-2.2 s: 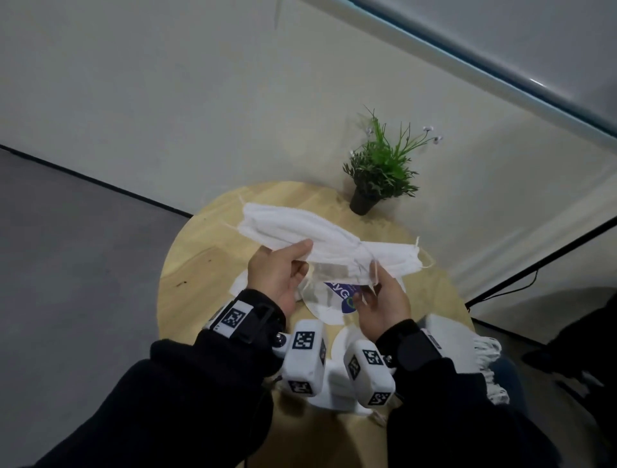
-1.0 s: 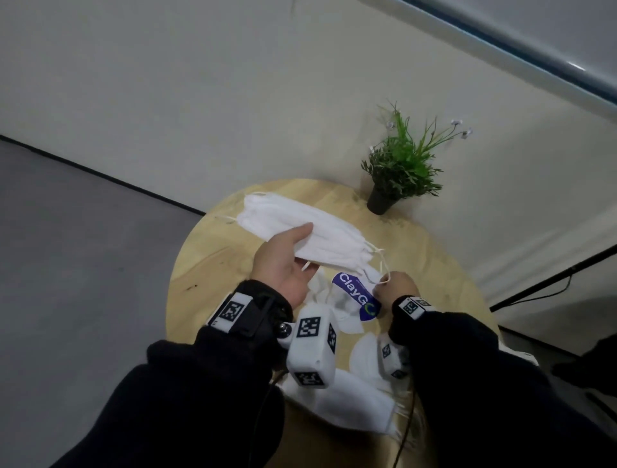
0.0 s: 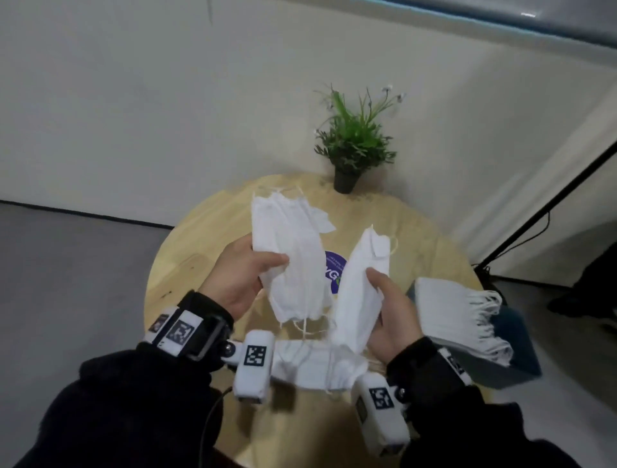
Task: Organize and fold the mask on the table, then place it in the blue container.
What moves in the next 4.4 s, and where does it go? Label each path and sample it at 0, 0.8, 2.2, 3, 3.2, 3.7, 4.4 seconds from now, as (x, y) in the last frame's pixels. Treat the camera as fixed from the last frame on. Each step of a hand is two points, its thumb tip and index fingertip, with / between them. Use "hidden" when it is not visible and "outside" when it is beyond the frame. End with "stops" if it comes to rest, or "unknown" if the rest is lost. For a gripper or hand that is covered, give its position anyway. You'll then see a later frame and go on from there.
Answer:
bunch of long white masks: (292, 256) (323, 307) (314, 289) (307, 291) (314, 329) (319, 361) (316, 361)
long white mask: (361, 288) (362, 301) hidden hidden hidden hidden hidden
stack of long white masks: (316, 365) (316, 365) (316, 365) (316, 365) (316, 365) (316, 365) (314, 383)
left hand: (283, 263)/(286, 244) (312, 298)/(322, 283) (293, 247)/(291, 245) (205, 253)/(181, 258) (224, 306)/(215, 305) (243, 343)/(230, 349) (275, 389)/(306, 325)
right hand: (362, 274)/(355, 274) (370, 260)/(348, 273) (328, 317)/(326, 306) (413, 295)/(422, 272) (408, 331)/(407, 313) (401, 358)/(395, 355) (341, 398)/(337, 335)

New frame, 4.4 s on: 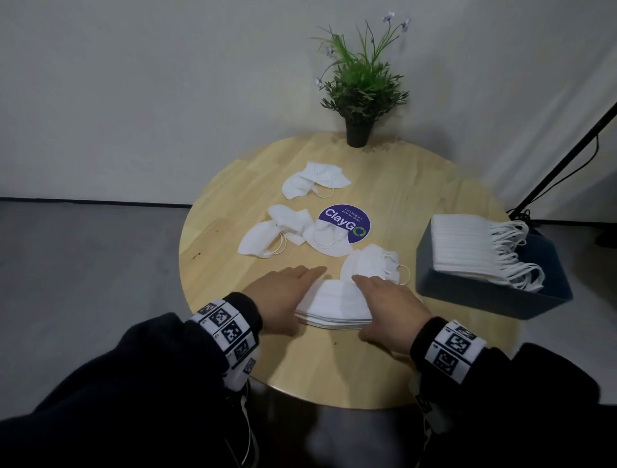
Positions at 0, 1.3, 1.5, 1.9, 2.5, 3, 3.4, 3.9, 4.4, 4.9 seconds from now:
bunch of long white masks: (335, 300) (336, 299) (335, 305) (336, 300) (317, 292) (331, 286) (332, 261) (329, 229) (366, 280) (382, 261)
left hand: (298, 325)/(323, 269) (315, 317)/(316, 290) (322, 331)/(322, 290) (334, 325)/(324, 289) (311, 308)/(315, 296) (338, 298)/(337, 288) (347, 259)/(347, 251) (333, 242)/(332, 227) (376, 271)/(369, 260) (381, 317)/(362, 266)
right hand: (360, 330)/(353, 276) (350, 319)/(352, 286) (339, 326)/(348, 292) (335, 314)/(347, 297) (386, 254)/(396, 264) (381, 243)/(391, 257) (356, 264)/(350, 231) (380, 218)/(390, 201) (377, 217)/(370, 219) (394, 202)/(401, 207)

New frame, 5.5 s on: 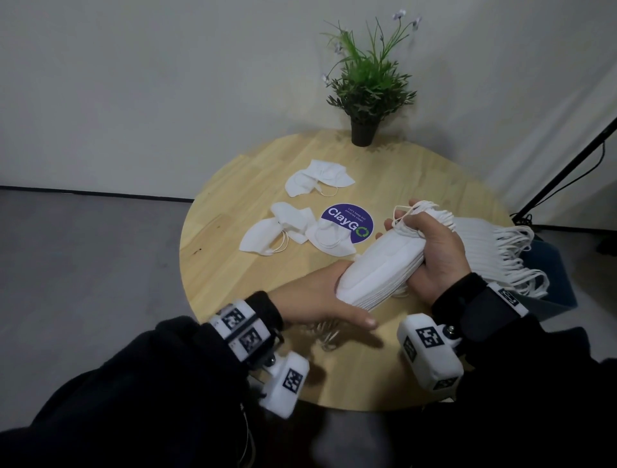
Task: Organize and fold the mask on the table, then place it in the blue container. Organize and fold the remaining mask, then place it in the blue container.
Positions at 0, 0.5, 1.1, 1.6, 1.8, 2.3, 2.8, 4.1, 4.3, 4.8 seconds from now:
bunch of long white masks: (388, 262) (424, 240) (395, 250) (375, 273) (369, 281) (462, 249) (551, 137) (472, 198) (480, 208) (524, 235)
left hand: (379, 322)/(376, 275) (322, 248)/(333, 251) (349, 291)/(370, 276) (359, 300)/(352, 265) (354, 311)/(368, 288) (441, 286)/(448, 250) (534, 183)/(524, 138) (461, 228)/(454, 202) (464, 229)/(460, 216) (467, 239)/(472, 231)
right hand: (399, 223)/(407, 203) (454, 205)/(470, 198) (395, 229)/(407, 199) (388, 232)/(389, 209) (371, 240)/(364, 215) (485, 225)/(486, 206) (553, 213)/(558, 191) (457, 306)/(449, 243) (456, 304)/(450, 242) (501, 251)/(494, 237)

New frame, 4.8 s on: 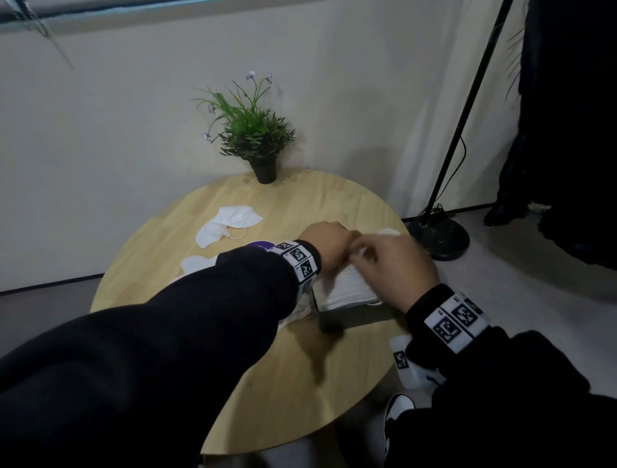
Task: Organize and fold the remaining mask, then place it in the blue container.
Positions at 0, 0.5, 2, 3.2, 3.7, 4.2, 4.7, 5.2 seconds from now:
bunch of long white masks: (378, 239) (363, 269) hidden hidden hidden hidden hidden hidden
white folded mask: hidden hidden (261, 316) (182, 280) (233, 312) (232, 307) (232, 311) (256, 337)
white folded mask: hidden hidden (269, 320) (263, 296) (242, 317) (237, 312) (236, 316) (256, 341)
left hand: (344, 252)/(348, 244) (340, 259)/(343, 264) (263, 328)/(245, 331) (170, 271)/(180, 267) (230, 294)/(224, 264) (222, 287)/(213, 291) (222, 286)/(215, 290) (219, 340)/(216, 325)
right hand: (353, 260)/(348, 249) (395, 256)/(380, 263) (274, 299)/(263, 295) (269, 287)/(264, 290) (240, 300)/(238, 297) (251, 295)/(249, 295) (250, 303)/(252, 300) (281, 331)/(283, 326)

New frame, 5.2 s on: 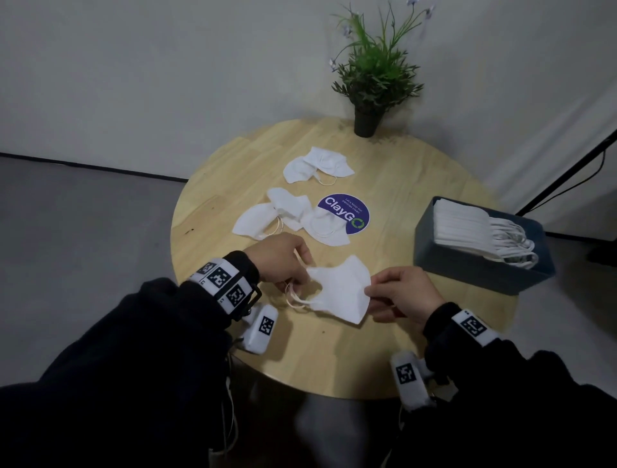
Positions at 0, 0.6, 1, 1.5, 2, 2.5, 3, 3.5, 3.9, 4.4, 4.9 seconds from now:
white folded mask: (340, 290) (341, 307) (341, 307) (341, 307) (341, 307) (341, 307) (341, 307) (341, 307) (341, 307) (341, 307) hidden
white folded mask: (255, 221) (264, 219) (261, 243) (291, 207) (273, 186) (346, 230) (340, 236) (336, 237) (337, 239) (347, 259) (345, 299)
white folded mask: (326, 227) (326, 227) (324, 258) (340, 237) (352, 215) (356, 228) (345, 239) (342, 242) (342, 242) (351, 263) (347, 302)
left hand: (306, 280)/(305, 264) (258, 217)/(255, 211) (245, 243)/(243, 241) (286, 208)/(281, 210) (266, 184)/(263, 187) (342, 223)/(340, 221) (325, 219)/(323, 217) (325, 224)/(322, 220) (326, 226)/(318, 223) (304, 262)/(308, 241) (303, 290)/(308, 285)
right hand: (368, 294)/(372, 289) (345, 247)/(339, 243) (351, 260)/(340, 260) (354, 234)/(361, 238) (361, 217)/(357, 215) (355, 223)/(346, 222) (356, 228)/(360, 228) (354, 233)/(356, 227) (356, 229)/(355, 229) (370, 254)/(373, 249) (370, 300)/(374, 291)

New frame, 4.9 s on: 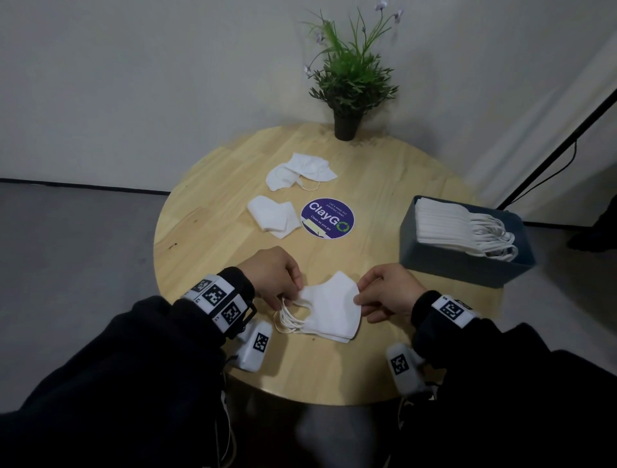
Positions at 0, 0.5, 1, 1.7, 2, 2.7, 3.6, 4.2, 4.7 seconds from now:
white folded mask: (332, 305) (329, 309) (336, 323) (324, 311) stops
white folded mask: (268, 212) (268, 212) (268, 212) (287, 231) (278, 227) (272, 195) (300, 224) (300, 229) (301, 235)
white folded mask: (287, 222) (287, 222) (287, 222) (307, 240) (318, 232) (341, 233) (319, 235) (320, 239) (320, 243)
left hand: (290, 298)/(294, 293) (287, 297)/(295, 295) (315, 325)/(326, 321) (290, 249)/(292, 243) (292, 221)/(296, 224) (267, 185)/(271, 184) (307, 217)/(295, 192) (310, 225)/(305, 214) (310, 223)/(305, 216)
right hand: (358, 304)/(361, 294) (356, 311)/(360, 298) (344, 314)/(341, 303) (299, 250)/(309, 228) (306, 237)/(311, 236) (349, 229)/(347, 223) (330, 225)/(331, 229) (330, 227)/(328, 229) (333, 230)/(330, 231)

